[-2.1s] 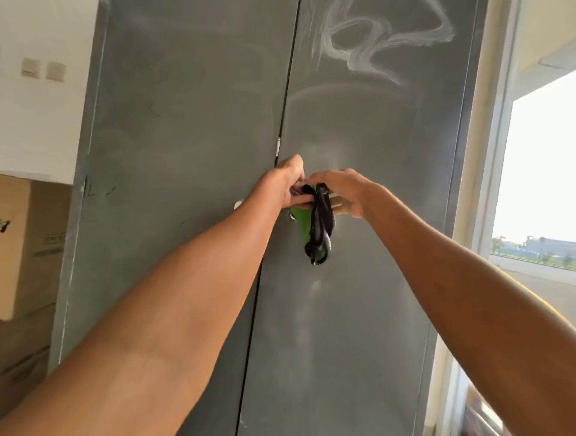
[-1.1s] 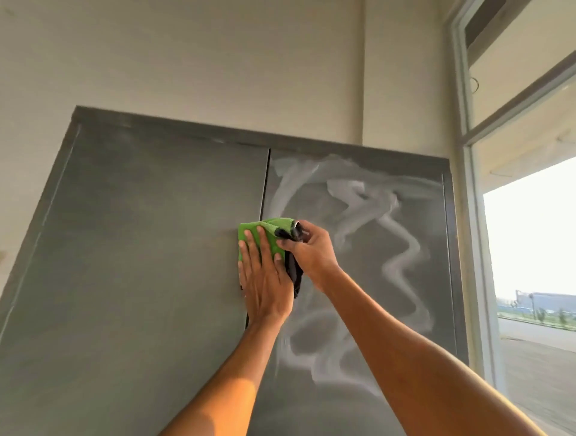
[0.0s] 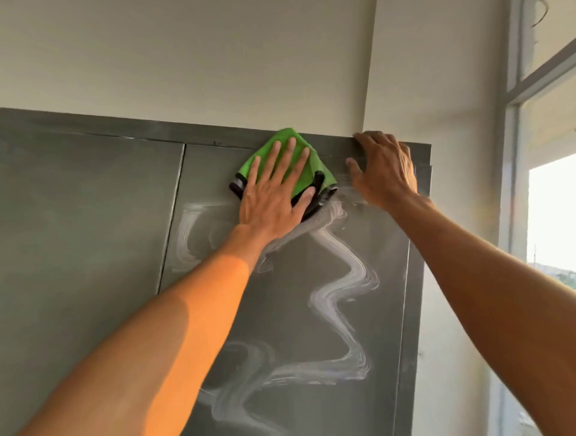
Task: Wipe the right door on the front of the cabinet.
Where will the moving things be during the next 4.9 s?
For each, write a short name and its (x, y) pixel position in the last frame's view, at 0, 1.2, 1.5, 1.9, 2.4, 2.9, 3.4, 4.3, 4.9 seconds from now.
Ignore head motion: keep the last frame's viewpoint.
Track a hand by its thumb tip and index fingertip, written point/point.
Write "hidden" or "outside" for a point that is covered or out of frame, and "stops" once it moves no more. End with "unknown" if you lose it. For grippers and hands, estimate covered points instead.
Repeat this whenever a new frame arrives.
green cloth with black trim: (285, 171) (360, 183) (371, 228) (381, 207) (390, 195) (385, 219) (387, 235) (374, 253) (356, 352)
left hand: (309, 189)/(302, 151) (387, 199)/(377, 161) (395, 238)/(395, 200) (402, 235)/(411, 197) (423, 222)/(427, 183) (410, 250)/(410, 211) (359, 237)/(372, 211) (271, 254)/(268, 219) (266, 260)/(263, 227)
right hand: (351, 158)/(357, 132) (414, 199)/(416, 167) (414, 204)/(411, 175) (443, 202)/(420, 200) (445, 183)/(430, 181) (422, 179)/(411, 163) (387, 232)/(396, 213) (350, 260)/(371, 230) (333, 345)/(352, 310)

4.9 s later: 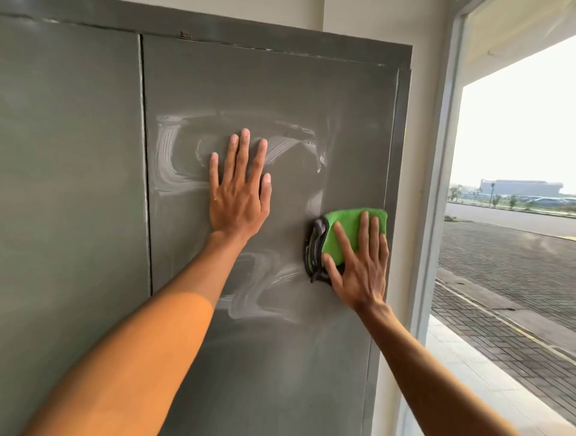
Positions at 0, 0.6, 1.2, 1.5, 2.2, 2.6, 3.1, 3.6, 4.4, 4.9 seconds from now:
green cloth with black trim: (347, 244) (349, 287) (310, 140) (321, 122) (197, 121) (223, 118) (193, 149) (246, 172) (211, 231) (218, 254)
left hand: (261, 173)/(254, 139) (261, 173)/(254, 140) (258, 174)/(252, 143) (199, 159)/(185, 122) (128, 162)/(111, 127) (127, 168)/(113, 133) (92, 176)/(83, 140) (93, 181)/(82, 144) (154, 209)/(148, 173) (164, 227)/(158, 195)
right hand: (327, 242)/(341, 212) (326, 299)/(335, 271) (286, 166)/(293, 136) (293, 131)/(317, 110) (160, 146)/(181, 114) (196, 145)/(211, 114) (161, 166)/(188, 142) (198, 197)/(225, 178) (222, 250)/(224, 219) (202, 282)/(204, 247)

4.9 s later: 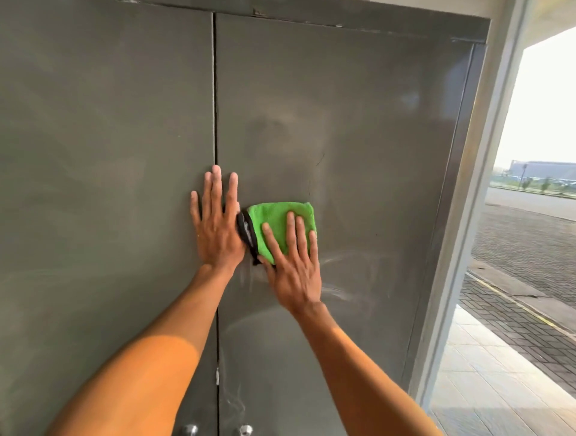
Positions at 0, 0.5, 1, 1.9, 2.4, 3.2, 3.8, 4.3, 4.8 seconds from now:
green cloth with black trim: (278, 232) (279, 245) (323, 248) (297, 282) (255, 318) (228, 316) (226, 359) (230, 426) (231, 427)
left hand: (231, 206)/(225, 176) (228, 226)/(225, 196) (219, 241)/(222, 209) (219, 271)/(216, 246) (218, 309)/(214, 283) (188, 349)/(196, 316) (174, 368)/(177, 339) (187, 391)/(185, 366) (190, 398)/(186, 372)
right hand: (263, 258)/(266, 226) (257, 263)/(274, 235) (292, 262)/(313, 241) (303, 304)/(316, 279) (247, 340)/(247, 316) (216, 335)/(221, 310) (216, 378)/(219, 354) outside/(217, 426) outside/(217, 428)

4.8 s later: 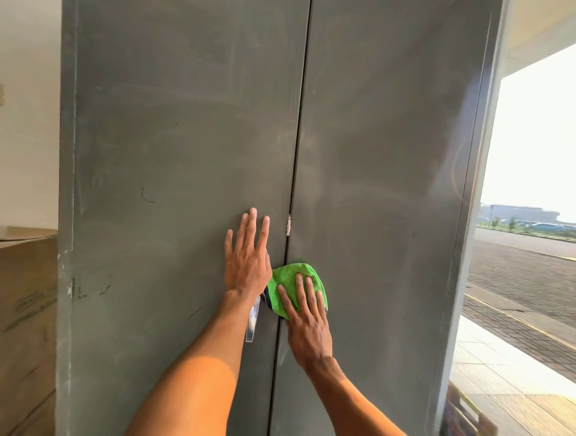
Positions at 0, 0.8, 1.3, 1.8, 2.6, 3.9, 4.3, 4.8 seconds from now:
green cloth with black trim: (295, 289) (304, 276) (339, 130) (333, 54) outside outside outside (442, 24)
left hand: (259, 251)/(260, 218) (279, 252)/(278, 235) (334, 65)/(320, 100) (332, 27)/(330, 17) outside outside outside (309, 39)/(309, 16)
right hand: (299, 324)/(284, 285) (301, 289)/(297, 272) (356, 112)/(330, 122) (344, 43)/(359, 44) outside outside outside (428, 10)/(451, 5)

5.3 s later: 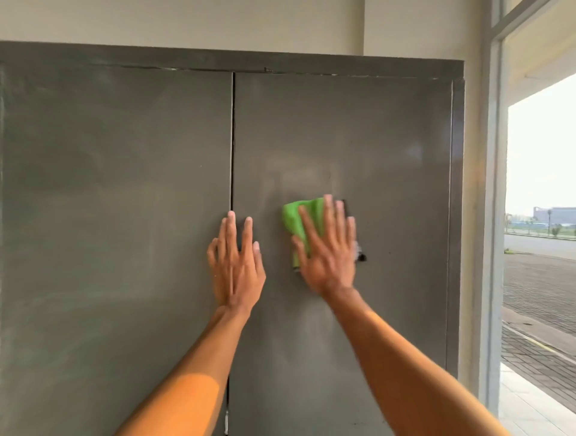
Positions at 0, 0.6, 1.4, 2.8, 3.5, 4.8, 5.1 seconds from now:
green cloth with black trim: (318, 232) (283, 275) (316, 379) outside outside outside outside
left hand: (251, 246)/(244, 224) (217, 305)/(213, 280) (235, 417)/(228, 386) outside outside outside outside
right hand: (311, 235)/(321, 209) (255, 289)/(262, 261) (282, 390)/(295, 359) outside/(306, 431) outside outside outside

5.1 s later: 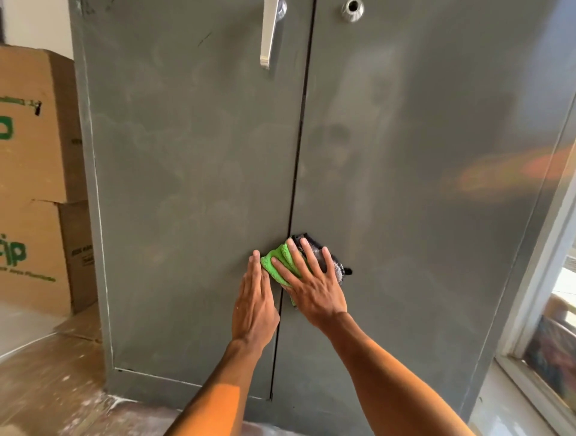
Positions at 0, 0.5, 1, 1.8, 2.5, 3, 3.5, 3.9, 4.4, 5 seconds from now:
green cloth with black trim: (300, 265) (290, 308) (300, 353) (274, 339) (258, 317) (258, 322) (246, 320) (236, 314) (265, 301) (253, 310)
left hand: (260, 297)/(259, 272) (246, 344)/(253, 317) (230, 324)/(237, 301) (235, 330)/(234, 326) (246, 306)/(261, 310) (234, 303)/(241, 294) (225, 304)/(233, 295) (219, 302)/(225, 298) (260, 273)/(262, 274) (212, 297)/(215, 288)
right hand: (293, 286)/(278, 255) (297, 331)/(271, 300) (216, 332)/(222, 308) (292, 372)/(266, 335) (270, 323)/(265, 287) (252, 344)/(278, 301) (234, 359)/(250, 321) (222, 350)/(245, 321) (266, 309)/(263, 311) (310, 287)/(301, 289)

